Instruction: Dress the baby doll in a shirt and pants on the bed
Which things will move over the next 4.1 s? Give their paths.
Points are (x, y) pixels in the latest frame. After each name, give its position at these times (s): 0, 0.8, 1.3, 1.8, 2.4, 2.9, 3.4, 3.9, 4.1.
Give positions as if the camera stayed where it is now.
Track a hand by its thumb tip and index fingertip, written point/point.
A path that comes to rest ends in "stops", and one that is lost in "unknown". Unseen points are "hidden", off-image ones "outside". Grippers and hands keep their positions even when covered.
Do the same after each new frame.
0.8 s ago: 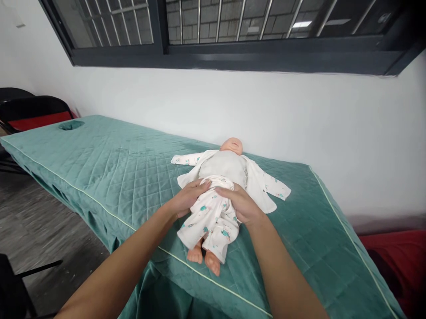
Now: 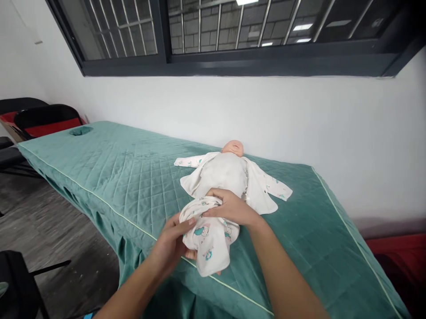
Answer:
white patterned baby pants: (210, 233) (201, 250) (201, 236) (206, 216) (209, 211) (207, 213) (208, 213) (213, 214) (211, 214)
left hand: (198, 218)/(205, 211) (181, 245)/(184, 242) (188, 217)/(190, 219) (197, 190)/(199, 185) (196, 185)/(200, 183) (193, 188)/(196, 184) (196, 187)/(199, 184) (194, 192)/(198, 187) (193, 190)/(198, 186)
right hand: (204, 213)/(206, 204) (201, 226)/(201, 219) (202, 211)/(208, 212) (211, 197)/(215, 194) (223, 189)/(225, 187) (236, 194)/(239, 204) (232, 213)/(237, 214) (243, 199)/(245, 205) (238, 203)/(240, 204)

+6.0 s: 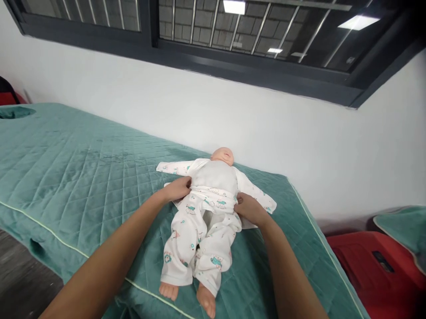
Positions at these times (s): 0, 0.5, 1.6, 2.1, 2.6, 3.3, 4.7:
left hand: (191, 193)/(193, 189) (193, 191)/(197, 188) (197, 193)/(205, 190) (197, 188)/(201, 193) (195, 185)/(194, 179) (201, 188)/(200, 185) (198, 176)/(194, 177)
right hand: (235, 207)/(235, 204) (235, 204)/(238, 202) (236, 199)/(230, 188) (235, 200)/(229, 195) unknown

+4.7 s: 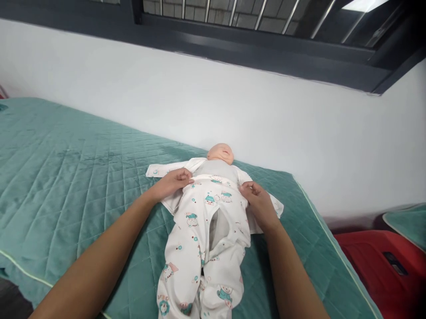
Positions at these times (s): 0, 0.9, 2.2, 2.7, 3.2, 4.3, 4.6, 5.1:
white patterned baby pants: (206, 239) (205, 239) (205, 242) (206, 243) (204, 238) (203, 241) (205, 232) (207, 229)
left hand: (194, 181)/(189, 181) (194, 183)/(195, 184) (192, 186)/(197, 187) (194, 187)/(202, 190) (194, 180)/(197, 180) (209, 177)/(205, 177) (210, 164)/(205, 166) (209, 166)/(206, 169)
right hand: (240, 187)/(242, 191) (240, 198)/(238, 199) (241, 199)/(239, 203) (238, 195)/(233, 197) (240, 195)/(234, 190) (232, 188)/(234, 191) (232, 174)/(236, 184) (233, 175)/(234, 183)

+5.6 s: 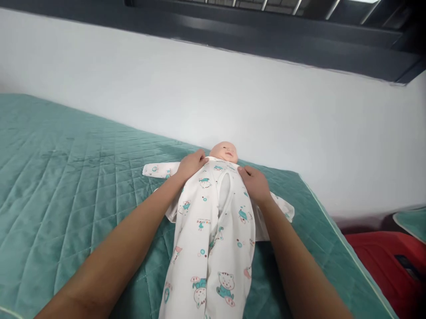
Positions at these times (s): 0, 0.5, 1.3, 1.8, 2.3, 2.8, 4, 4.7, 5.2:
white patterned baby pants: (212, 234) (211, 238) (209, 249) (211, 254) (211, 272) (209, 258) (219, 267) (215, 293) (211, 264)
left hand: (206, 159)/(204, 162) (206, 170)/(213, 163) (173, 270)/(180, 260) outside outside outside outside outside (190, 236)/(198, 228)
right hand: (240, 167)/(241, 179) (242, 177)/(233, 169) (243, 282)/(235, 264) outside/(196, 312) outside outside outside outside (243, 241)/(232, 222)

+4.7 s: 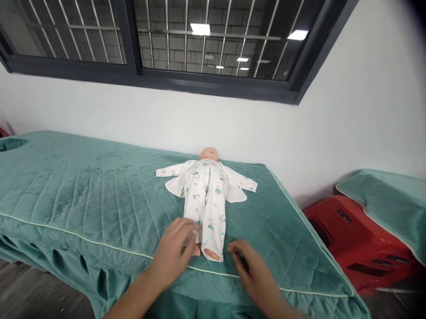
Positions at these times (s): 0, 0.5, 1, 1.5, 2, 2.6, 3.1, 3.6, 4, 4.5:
left hand: (191, 232)/(198, 228) (193, 202)/(198, 198) (196, 200)/(199, 195) (194, 198)/(194, 197) (186, 203)/(191, 204) (173, 188)/(175, 184) (167, 176)/(166, 179) (163, 174)/(163, 177) (166, 175)/(166, 178) (205, 172)/(207, 175)
right hand: (235, 253)/(228, 248) (224, 200)/(218, 192) (235, 203)/(227, 203) (223, 208)/(215, 205) (228, 210)/(216, 207) (240, 207)/(239, 201) (242, 196)/(245, 201) (248, 181)/(246, 181) (210, 198)/(212, 202) (225, 174)/(225, 177)

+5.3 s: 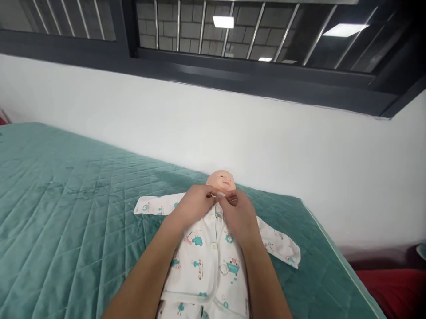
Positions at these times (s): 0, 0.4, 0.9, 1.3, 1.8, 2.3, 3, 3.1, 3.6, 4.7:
left hand: (217, 196)/(220, 204) (219, 188)/(221, 194) (219, 194)/(223, 200) (217, 196)/(221, 197) (217, 198)/(219, 196) (224, 200)/(222, 194) (215, 198)/(221, 196) (215, 198)/(223, 197) (213, 196)/(225, 196) (213, 215)/(216, 215)
right hand: (222, 196)/(226, 200) (222, 199)/(227, 202) (227, 200)/(224, 203) (225, 202)/(223, 207) (220, 201)/(219, 199) (218, 207)/(219, 200) (221, 203)/(220, 199) (224, 202)/(222, 202) (228, 206)/(217, 200) (216, 225)/(222, 223)

